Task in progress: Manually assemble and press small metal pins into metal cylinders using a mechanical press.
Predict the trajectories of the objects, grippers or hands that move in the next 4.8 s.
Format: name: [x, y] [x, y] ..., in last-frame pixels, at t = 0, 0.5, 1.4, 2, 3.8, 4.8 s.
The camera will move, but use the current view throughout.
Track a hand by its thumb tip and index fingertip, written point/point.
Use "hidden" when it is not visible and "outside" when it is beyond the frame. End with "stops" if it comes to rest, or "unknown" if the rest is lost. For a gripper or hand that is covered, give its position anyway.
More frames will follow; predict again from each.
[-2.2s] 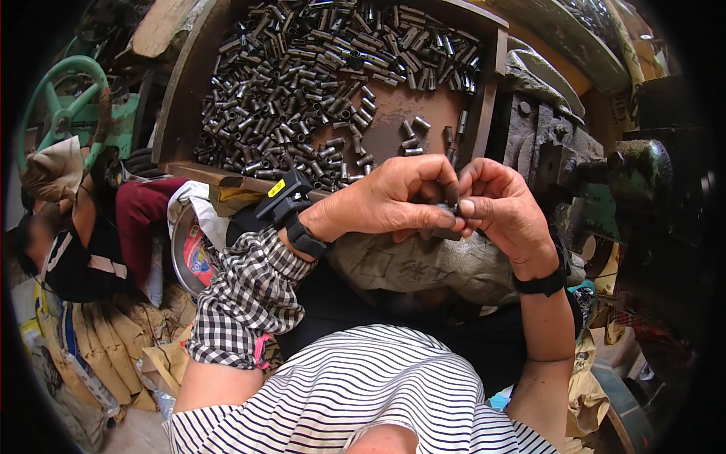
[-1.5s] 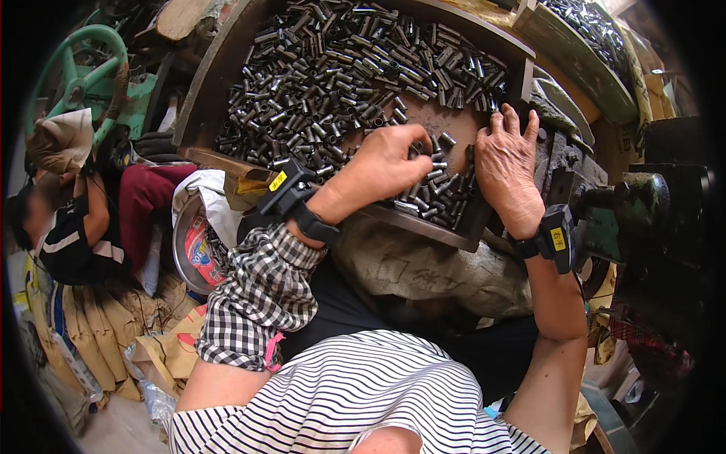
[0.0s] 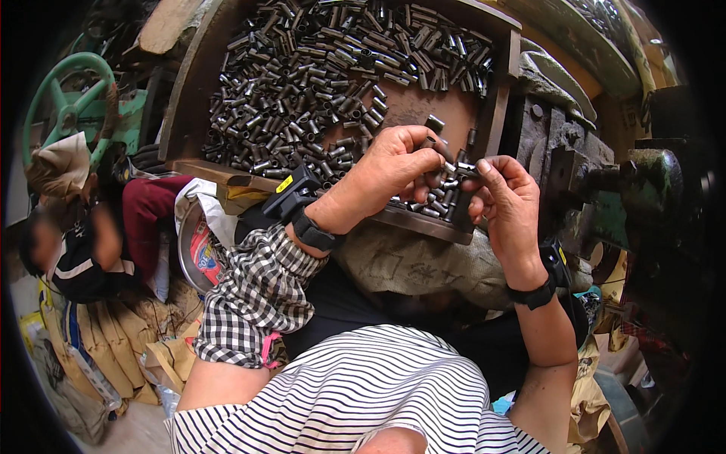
green press handwheel with red plaid cloth: [652, 338] [652, 338] [652, 338] [652, 338] [675, 344] [662, 350]
small metal cylinder with pin: [466, 169] [464, 169] [470, 179] [453, 175] [553, 165] [553, 166]
handful of metal cylinders: [431, 148] [430, 149] [443, 167] [426, 156] hidden hidden
left hand: [442, 156]/[449, 157] [447, 157]/[451, 157] [461, 175]/[460, 173] [443, 168]/[448, 165] [557, 168]/[552, 162] [551, 164]/[550, 157]
right hand: [484, 164]/[479, 168] [489, 164]/[481, 171] [490, 173]/[488, 178] [470, 173]/[469, 176] unknown

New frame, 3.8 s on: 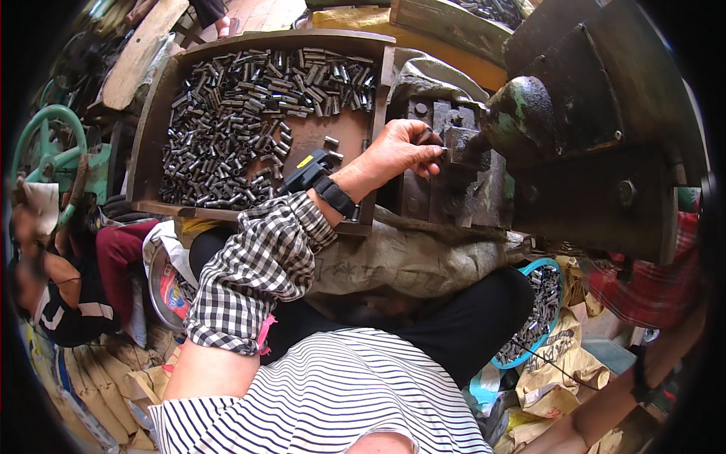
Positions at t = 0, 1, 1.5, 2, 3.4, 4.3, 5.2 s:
green press handwheel with red plaid cloth: [647, 278] [632, 289] [625, 294] hidden [580, 272] stops
handful of metal cylinders: hidden hidden hidden hidden hidden [331, 168] [339, 204]
left hand: [442, 150]/[441, 147] [434, 148]/[437, 143] [426, 150]/[423, 144] [269, 192]/[265, 176] [324, 185]/[317, 181] [323, 169]/[336, 169] [344, 208]/[363, 197]

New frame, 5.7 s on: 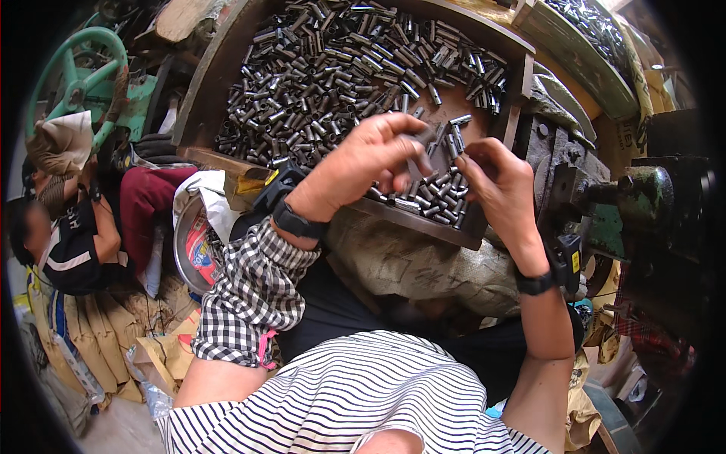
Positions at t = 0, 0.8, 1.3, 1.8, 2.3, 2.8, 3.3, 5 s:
handful of metal cylinders: [413, 166] hidden hidden [451, 149] [451, 151] [462, 182] [461, 169] hidden
small metal pin: hidden hidden [481, 180] [479, 181] [477, 180] [485, 199] [484, 191] hidden
left hand: [421, 156]/[433, 141] [425, 174]/[424, 166] [437, 164]/[435, 159] [462, 162]/[467, 163] [464, 166]/[467, 167] [474, 192]/[482, 187] [474, 186]/[481, 176] [418, 184]/[416, 176]
right hand: [463, 161]/[466, 154] [484, 196]/[480, 180] [493, 189]/[486, 180] [495, 180]/[488, 178] [497, 181]/[491, 181] [503, 191]/[500, 189] [498, 191]/[495, 188] [474, 200]/[483, 177]

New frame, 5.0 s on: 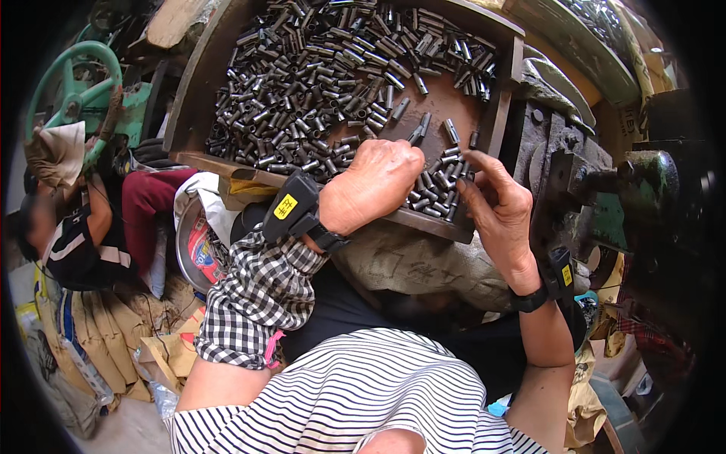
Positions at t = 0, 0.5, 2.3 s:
handful of metal cylinders: hidden [436, 148] [347, 201]
small metal pin: hidden [473, 170] [386, 207]
left hand: [408, 173]/[405, 164] [453, 165]/[453, 160] [370, 202]/[371, 191]
right hand: [464, 188]/[472, 163] [491, 168]/[486, 163] [657, 364]/[667, 352]

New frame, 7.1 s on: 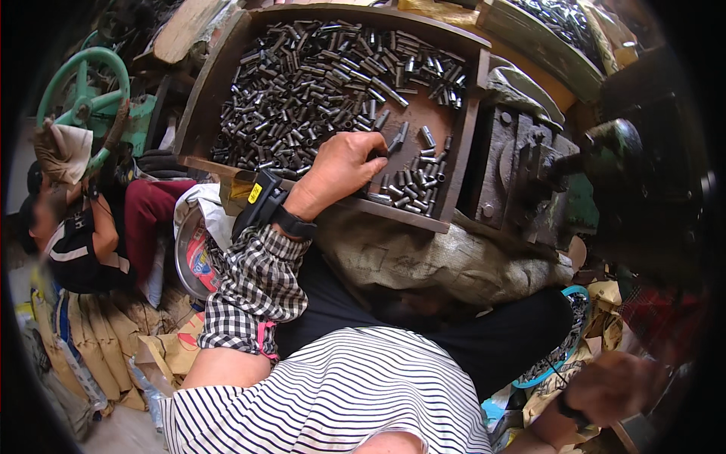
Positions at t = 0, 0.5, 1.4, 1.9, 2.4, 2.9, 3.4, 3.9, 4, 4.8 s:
small metal pin: hidden hidden [443, 169] [451, 176] [452, 178] [443, 174] [439, 172] [442, 194] [434, 212] hidden
left hand: [386, 158]/[383, 148] [378, 149]/[374, 136] [431, 188]/[436, 183] [405, 155]/[409, 143] [400, 176]/[400, 166] [421, 167]/[425, 160] [423, 160]/[431, 157] [433, 194]/[441, 186] [429, 219]/[440, 204] [378, 156]/[379, 145]

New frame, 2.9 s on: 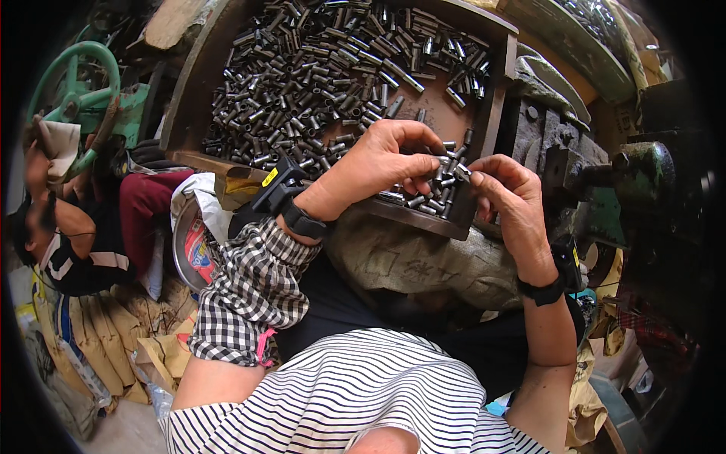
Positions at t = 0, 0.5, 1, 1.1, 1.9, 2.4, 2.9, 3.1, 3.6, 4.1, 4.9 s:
small metal pin: [463, 173] [458, 170] [462, 197] [453, 218] hidden hidden hidden hidden hidden hidden hidden
handful of metal cylinders: hidden hidden hidden hidden [381, 141] [401, 143] [422, 145] [426, 140] [427, 143] [416, 150] hidden
left hand: [439, 164]/[443, 155] [442, 156]/[450, 152] [453, 198]/[461, 187] [447, 228]/[459, 208] [387, 149]/[389, 136] [396, 151]/[392, 143] [431, 156]/[428, 151] [431, 152]/[439, 148] [440, 157]/[443, 151] [411, 157]/[424, 138] [389, 167]/[378, 157]
right hand: [475, 175]/[469, 173] [479, 170]/[470, 171] [477, 184]/[471, 175] [465, 209]/[455, 180] [447, 135]/[446, 126] [460, 185]/[464, 176] [474, 165]/[471, 158] [476, 162]/[472, 157] [472, 164]/[470, 158] [444, 154]/[448, 146] [448, 189]/[452, 172]

